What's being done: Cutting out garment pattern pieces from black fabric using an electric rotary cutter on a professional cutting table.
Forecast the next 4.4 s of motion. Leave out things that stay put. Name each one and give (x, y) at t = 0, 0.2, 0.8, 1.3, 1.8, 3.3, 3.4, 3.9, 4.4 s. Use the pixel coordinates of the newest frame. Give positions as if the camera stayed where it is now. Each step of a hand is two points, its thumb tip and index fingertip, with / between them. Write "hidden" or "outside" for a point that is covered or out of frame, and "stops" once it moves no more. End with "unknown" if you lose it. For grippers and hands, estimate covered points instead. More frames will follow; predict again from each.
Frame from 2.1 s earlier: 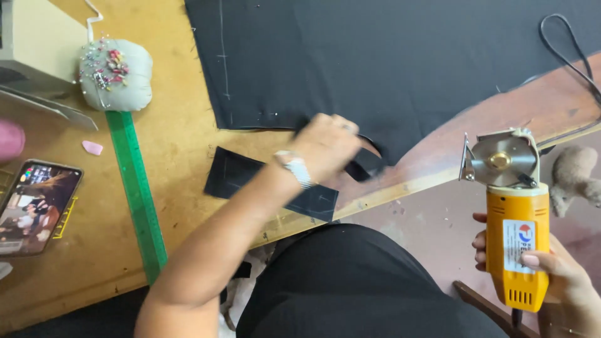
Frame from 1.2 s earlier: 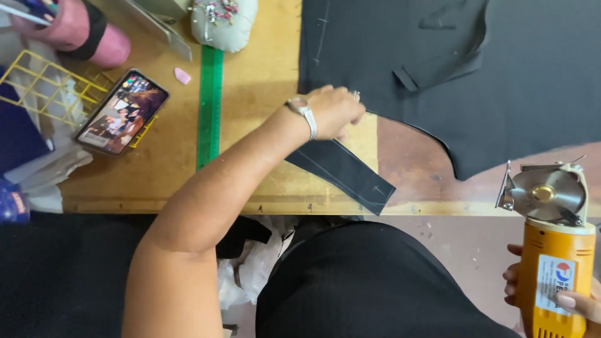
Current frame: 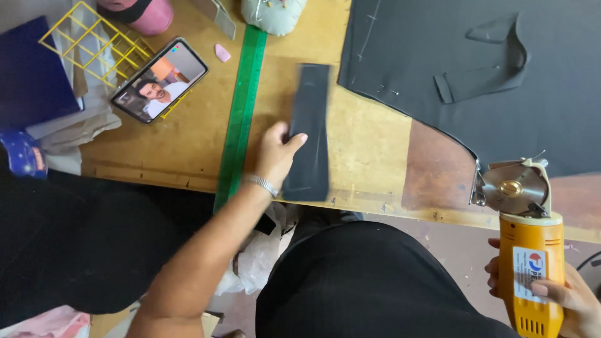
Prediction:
yellow electric rotary cutter: (530, 246) (523, 236) (526, 246) (518, 262) (479, 273) (471, 211) (467, 196) (509, 225) (487, 245)
chalk-marked black fabric piece: (310, 133) (313, 142) (381, 142) (402, 153) (388, 139) (346, 146) (346, 147) (344, 130) (340, 136)
left hand: (307, 137)/(295, 139) (318, 144)/(312, 143) (389, 192)/(396, 157) (396, 206)/(408, 159) (402, 180)/(410, 179) (402, 193)/(411, 186) (400, 191)/(412, 187) (369, 192)/(376, 196) (375, 181)/(351, 145)
right hand: (526, 279)/(495, 241) (518, 268)/(492, 233) (524, 277)/(494, 239) (517, 294)/(493, 269) (465, 303)/(479, 296) (455, 236)/(473, 228) (453, 224)/(468, 216) (506, 257)/(494, 236) (480, 272)/(491, 262)

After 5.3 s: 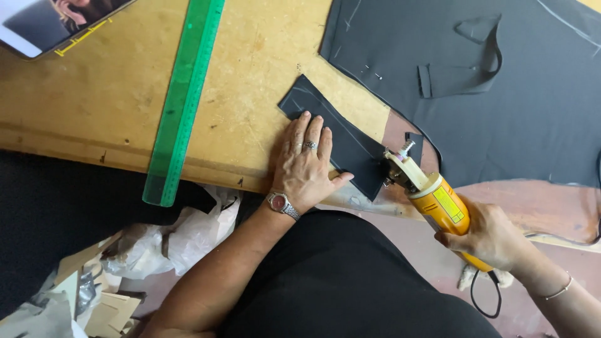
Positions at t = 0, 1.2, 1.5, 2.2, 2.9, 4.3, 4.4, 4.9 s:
yellow electric rotary cutter: (439, 205) (382, 147) (367, 128) (414, 156) (376, 144) (481, 149) (527, 172) (548, 232)
chalk-marked black fabric piece: (336, 137) (336, 138) (334, 138) (315, 141) (310, 144) (306, 145) (307, 144) (344, 128)
left hand: (351, 176)/(328, 128) (352, 176)/(317, 121) (351, 176)/(317, 123) (322, 169)/(315, 110) (321, 157)/(312, 109) (300, 114)/(295, 86) (306, 112)/(299, 71) (315, 111)/(339, 115)
right hand: (434, 238)/(442, 216) (390, 181)/(399, 158) (366, 164)/(385, 146) (418, 196)/(421, 178) (365, 178)/(384, 158) (487, 188)/(444, 148) (519, 206)/(478, 165) (535, 245)/(506, 212)

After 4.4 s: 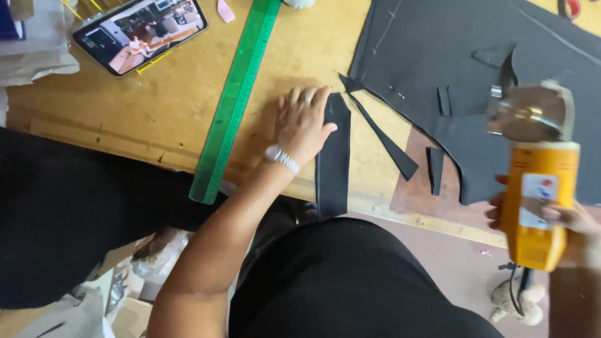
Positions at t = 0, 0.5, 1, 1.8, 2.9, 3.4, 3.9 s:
yellow electric rotary cutter: (541, 178) (572, 247) (558, 238) (574, 180) (557, 166) (570, 168) hidden
chalk-marked black fabric piece: (333, 156) (373, 135) (341, 136) (382, 145) (349, 138) (325, 106) hidden
left hand: (333, 127)/(329, 91) (348, 120)/(370, 124) (337, 170)/(340, 172) (349, 129)/(346, 124) (370, 150)/(367, 157) (309, 100)/(309, 101) (326, 112)/(328, 117)
right hand: (537, 214)/(496, 177) (561, 262)/(529, 229) (550, 262)/(519, 223) (535, 195)/(548, 211) (524, 182)/(584, 171) (405, 176)/(406, 164) (237, 37)/(234, 19)

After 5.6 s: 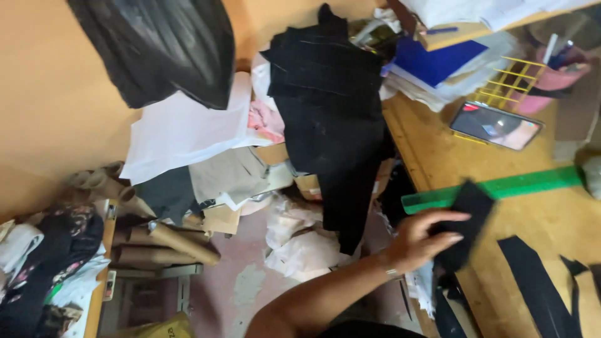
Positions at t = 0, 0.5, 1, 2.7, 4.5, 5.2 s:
chalk-marked black fabric piece: (465, 223) (280, 82) hidden hidden hidden hidden
chalk-marked black fabric piece: (535, 286) (535, 286) (541, 278) outside hidden hidden
left hand: (457, 235)/(462, 217) (278, 125)/(289, 100) (370, 120)/(373, 112) outside outside outside

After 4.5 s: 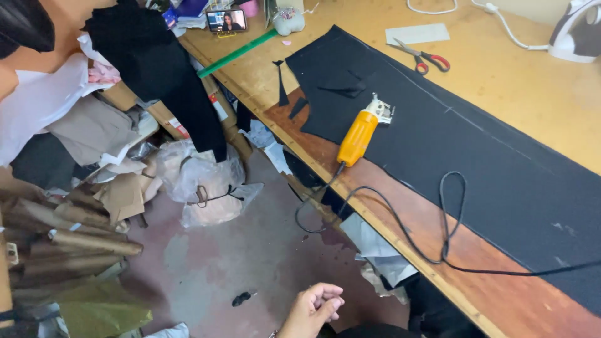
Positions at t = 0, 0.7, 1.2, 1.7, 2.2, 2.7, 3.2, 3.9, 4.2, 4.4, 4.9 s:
long curved black fabric scrap: (346, 90) (346, 90) (346, 90) (346, 95) (291, 93) (295, 103) (260, 279) (320, 305) outside outside outside
left hand: (338, 299)/(342, 291) (230, 233)/(237, 228) (235, 159)/(241, 159) (279, 67)/(274, 48) (282, 91)/(280, 93) (273, 99)/(283, 85) (363, 78)/(365, 80) (287, 299)/(288, 300) (359, 273)/(362, 282) (393, 270)/(397, 280) (425, 281)/(430, 285)

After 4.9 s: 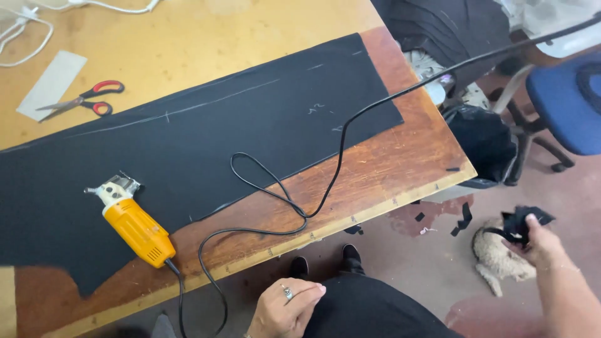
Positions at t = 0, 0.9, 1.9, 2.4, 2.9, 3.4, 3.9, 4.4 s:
left hand: (318, 293)/(323, 289) (261, 264)/(264, 259) (232, 130)/(214, 118) (259, 289)/(261, 285) outside outside outside (23, 267)/(33, 262)
right hand: (526, 215)/(527, 225) (344, 140)/(349, 135) (342, 96)/(355, 64) (409, 156)/(416, 160) (263, 318)/(264, 312) (132, 312)/(137, 268) (111, 255)/(135, 209) (105, 244)/(133, 214)

